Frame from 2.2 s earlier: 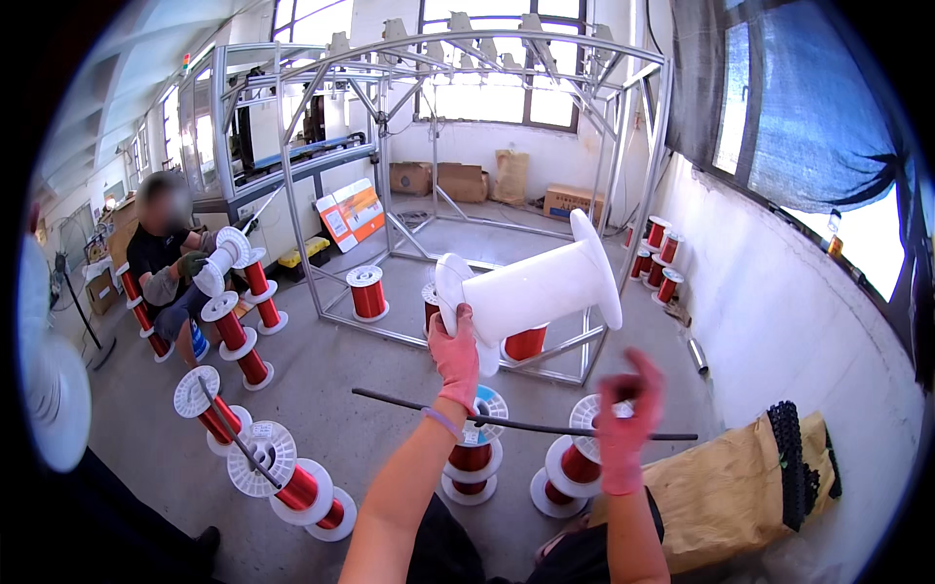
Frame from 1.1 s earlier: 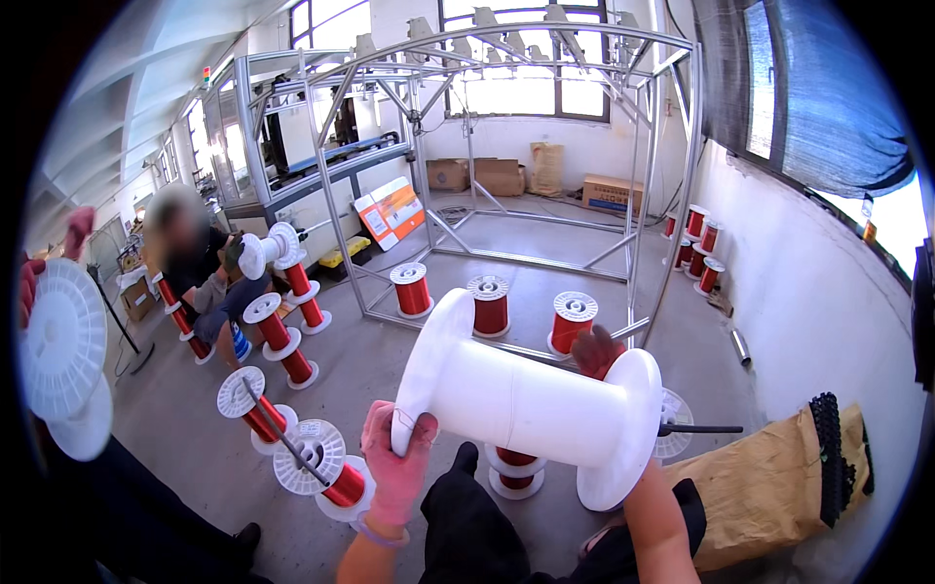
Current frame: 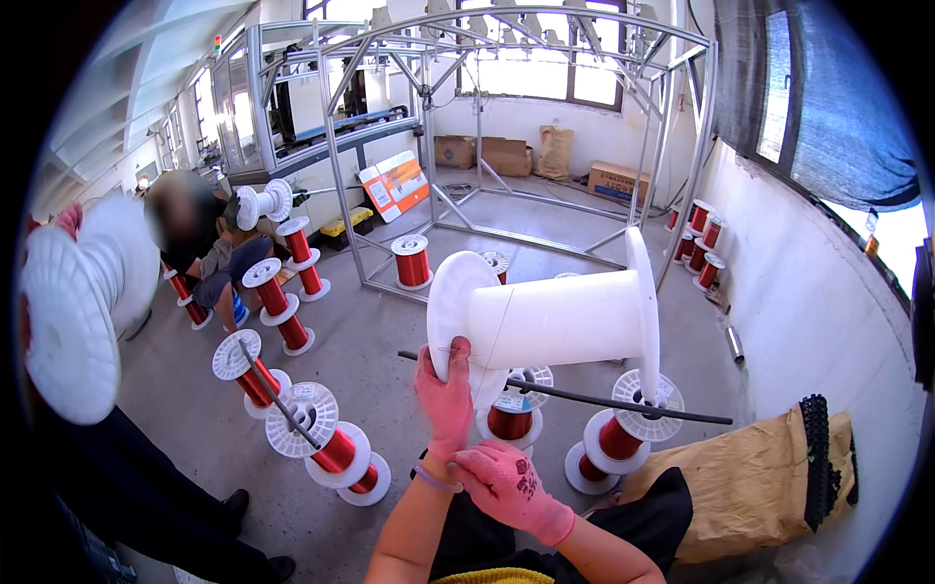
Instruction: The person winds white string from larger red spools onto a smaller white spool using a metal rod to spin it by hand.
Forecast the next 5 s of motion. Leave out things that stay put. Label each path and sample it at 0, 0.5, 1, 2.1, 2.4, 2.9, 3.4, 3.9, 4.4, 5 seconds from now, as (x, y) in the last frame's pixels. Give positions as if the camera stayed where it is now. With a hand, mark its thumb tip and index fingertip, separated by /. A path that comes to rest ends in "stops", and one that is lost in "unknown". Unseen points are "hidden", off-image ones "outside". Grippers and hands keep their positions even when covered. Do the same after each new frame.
large white plastic spool: (548, 321) (559, 303) (559, 412) (589, 331) (511, 275) (474, 355) (471, 253) (520, 364) (521, 276) (538, 213)
left hand: (460, 341)/(455, 347) (465, 317)/(461, 316) (445, 371)/(442, 354) (462, 290)/(470, 285) (405, 276)/(415, 277) (427, 318)/(407, 323) (385, 291)/(392, 292) (421, 324)/(422, 321) (455, 273)/(442, 286) (432, 260)/(446, 252)
right hand: (461, 472)/(459, 460) (489, 468)/(484, 465) (584, 289)/(588, 296) (589, 340)/(578, 342) (525, 416)/(512, 404) (478, 458)/(466, 432) (513, 418)/(504, 427) (513, 258)/(528, 274) (526, 360)/(527, 343) (596, 280)/(585, 279)

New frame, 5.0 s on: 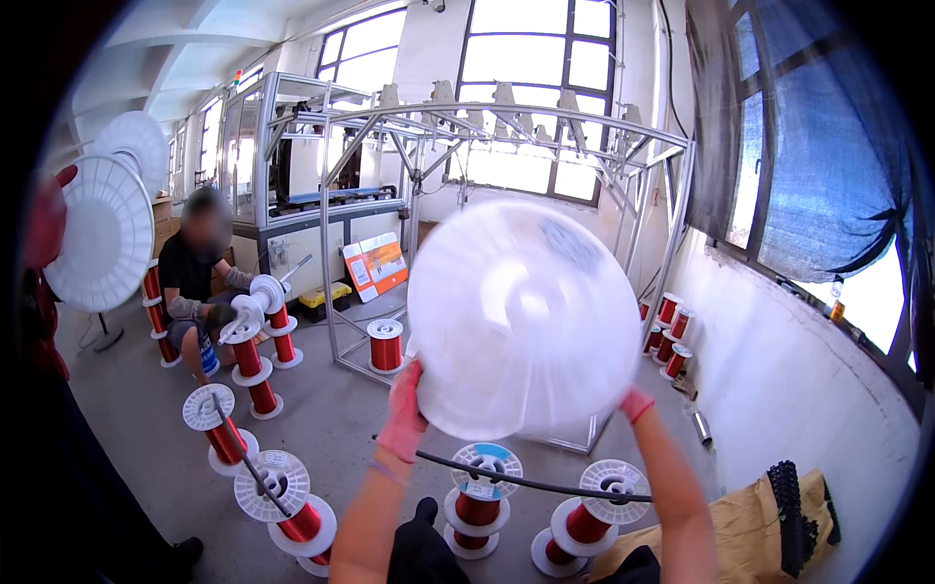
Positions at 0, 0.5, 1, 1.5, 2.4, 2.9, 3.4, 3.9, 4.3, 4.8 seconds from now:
large white plastic spool: (523, 318) (521, 382) (521, 280) (530, 444) (564, 283) (554, 337) (581, 363) (577, 351) (600, 309) (611, 368)
left hand: (424, 354)/(435, 348) (471, 359)/(452, 359) (457, 314)/(464, 314) (464, 363)/(468, 355) (502, 290)/(498, 298) (503, 317)/(490, 327) (489, 323)/(494, 322) (531, 331)/(518, 340) (545, 321)/(545, 327) (568, 338)/(553, 345)
right hand: (572, 381)/(562, 379) (533, 371)/(541, 381) (576, 403)/(573, 390) (573, 343)/(583, 349) (615, 338)/(620, 339) (590, 407)/(592, 402) (616, 340)/(607, 345) (607, 343)/(612, 350) (626, 359)/(626, 358) (658, 395)/(655, 390)

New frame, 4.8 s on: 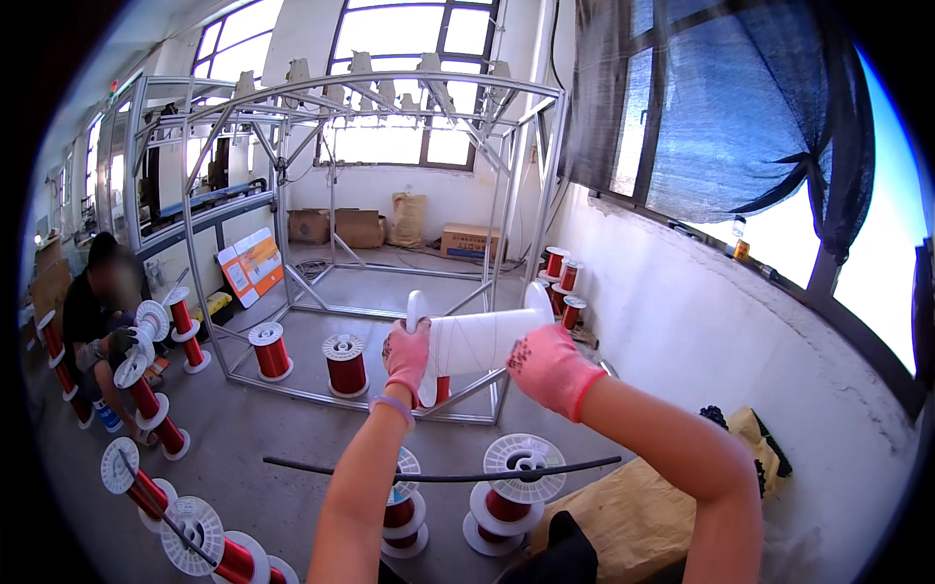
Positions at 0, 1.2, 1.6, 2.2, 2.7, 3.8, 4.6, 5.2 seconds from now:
large white plastic spool: (481, 342) (584, 485) (571, 512) (500, 523) (487, 544) (505, 563) (487, 546) (483, 543)
left hand: (426, 317)/(413, 328) (512, 424)/(499, 410) (489, 502)/(472, 498) (429, 481)/(425, 482) (441, 490)/(411, 495) (442, 505)/(442, 507) (403, 537)/(420, 529) (412, 575)/(393, 553)
right hand: (534, 370)/(530, 364) (662, 373)/(639, 356) (690, 491)/(660, 479) outside/(577, 532) (540, 579)/(559, 533) (590, 569)/(580, 535) (594, 512)/(559, 512) (581, 537)/(564, 520)

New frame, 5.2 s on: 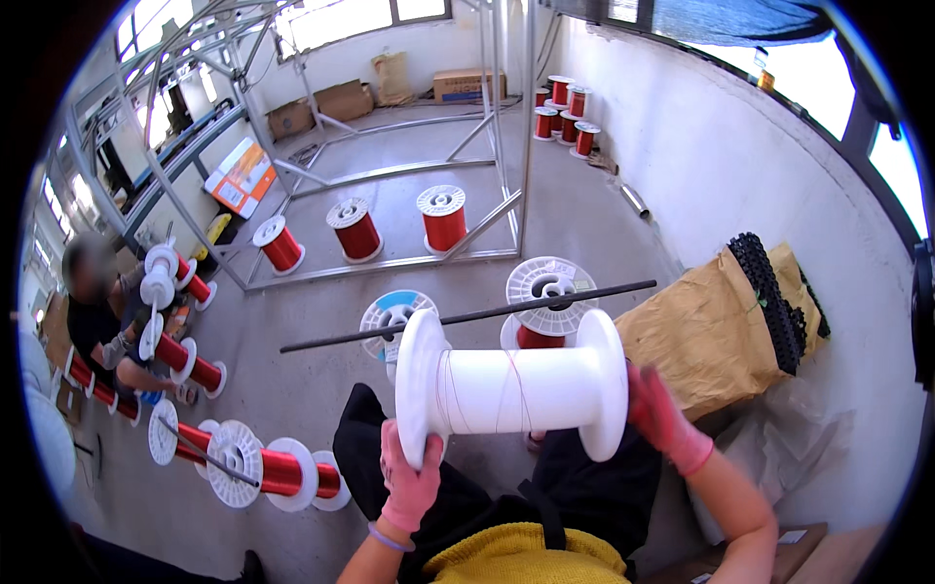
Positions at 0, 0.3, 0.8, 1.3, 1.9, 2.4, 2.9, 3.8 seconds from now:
large white plastic spool: (511, 390) (527, 398) (517, 408) (535, 373) (603, 332) (670, 261) (625, 272) (548, 307)
long dark metal rod: (472, 317) (472, 317) (472, 317) (472, 317) (472, 319) (351, 298) (339, 337) (396, 332)
left hand: (439, 440)/(414, 417) (429, 407)/(429, 388) (441, 441)/(429, 424) (396, 352)/(416, 354) (487, 328)/(473, 321) (318, 331)/(298, 331) (304, 362)/(282, 359) (361, 357)/(340, 348)
right hand: (622, 377)/(602, 355) (606, 420)/(622, 379) (613, 415)/(611, 379) (608, 365)/(611, 348) (684, 294)/(675, 300) (749, 238)/(739, 245) (693, 241)/(690, 247) (609, 262)/(617, 272)

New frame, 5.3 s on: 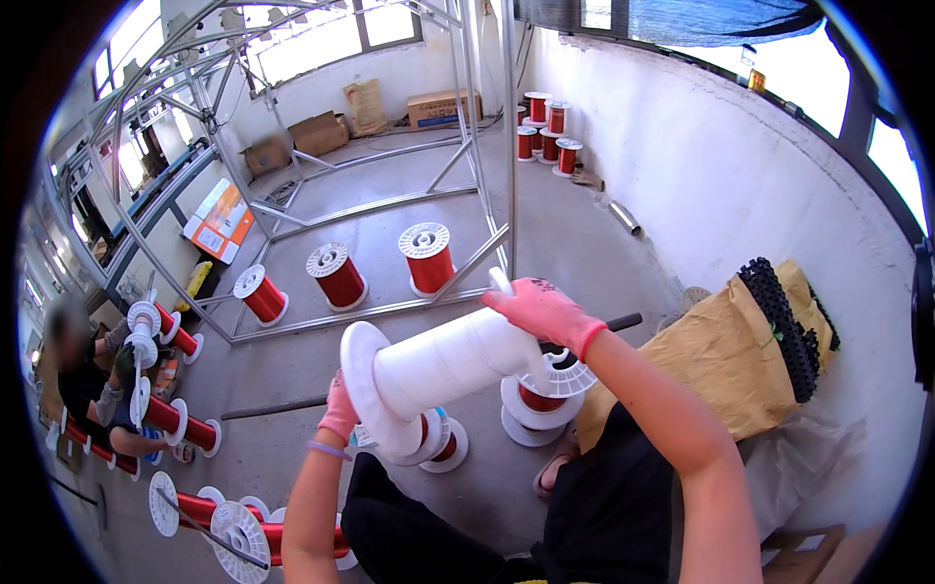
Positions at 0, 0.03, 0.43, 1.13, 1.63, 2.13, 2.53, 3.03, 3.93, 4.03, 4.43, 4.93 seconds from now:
large white plastic spool: (446, 364) (450, 362) (471, 363) (478, 369) (438, 370) (428, 374) (442, 379) (446, 380) (445, 393) (445, 393) (445, 393) (439, 401)
long dark metal rod: (431, 377) (433, 376) (451, 373) (452, 367) (414, 373) (403, 380) (416, 392) (412, 397) (419, 388) stops
left hand: (371, 377)/(376, 361) (379, 378)/(382, 363) (398, 377)/(392, 366) (397, 371)/(390, 356) (361, 370)/(355, 360) (360, 377)/(352, 367) (372, 383)/(364, 373) (335, 424)/(329, 410) (463, 497)/(453, 489) (480, 518)/(470, 512) (446, 482)/(416, 471) (345, 404)/(338, 398)
right hand: (491, 293)/(515, 312) (498, 294)/(521, 311) (516, 294)/(542, 304) (532, 300)/(559, 304) (494, 304)/(517, 315) (476, 312)/(494, 325) (486, 319)/(503, 330) (486, 319)/(503, 328) (507, 455)/(506, 448) (510, 480)/(508, 475) (561, 392)/(559, 385) (510, 410)/(517, 387)

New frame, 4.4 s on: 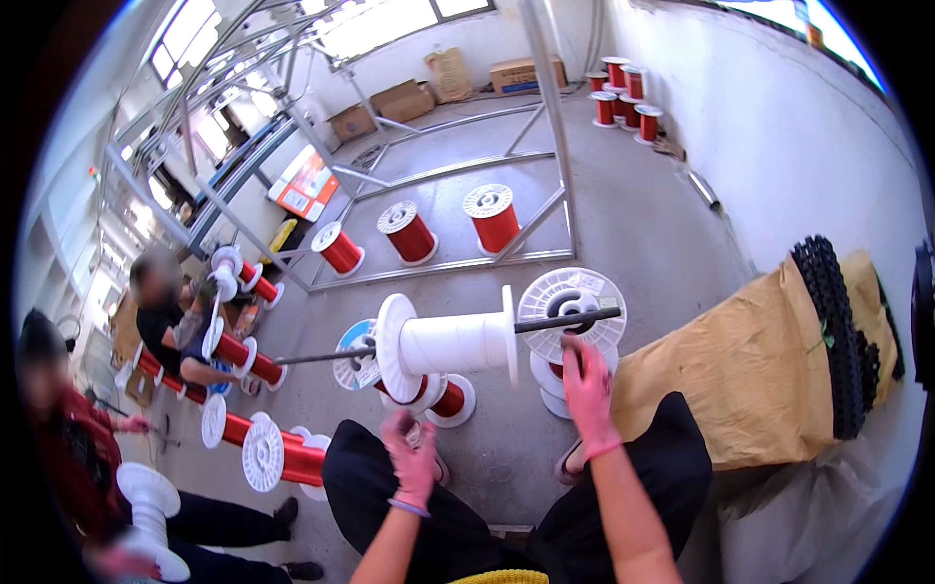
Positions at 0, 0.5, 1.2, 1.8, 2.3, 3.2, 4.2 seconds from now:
large white plastic spool: (450, 345) (443, 350) (458, 365) (479, 330) (663, 256) (602, 234) (539, 471)
long dark metal rod: (450, 337) (450, 337) (452, 361) (451, 338) (427, 328) (443, 343) (343, 371)
left hand: (434, 429)/(409, 413) (362, 345)/(362, 340) (401, 367)/(398, 343) (399, 357)/(392, 348) (385, 344)/(373, 340) (419, 359)/(413, 329) (342, 414)/(377, 409)
right hand: (559, 359)/(560, 352) (502, 368)/(519, 347) (502, 352)/(525, 345) (529, 298)/(561, 282) (726, 200)/(733, 198) (705, 193)/(708, 194) (684, 525)/(734, 451)

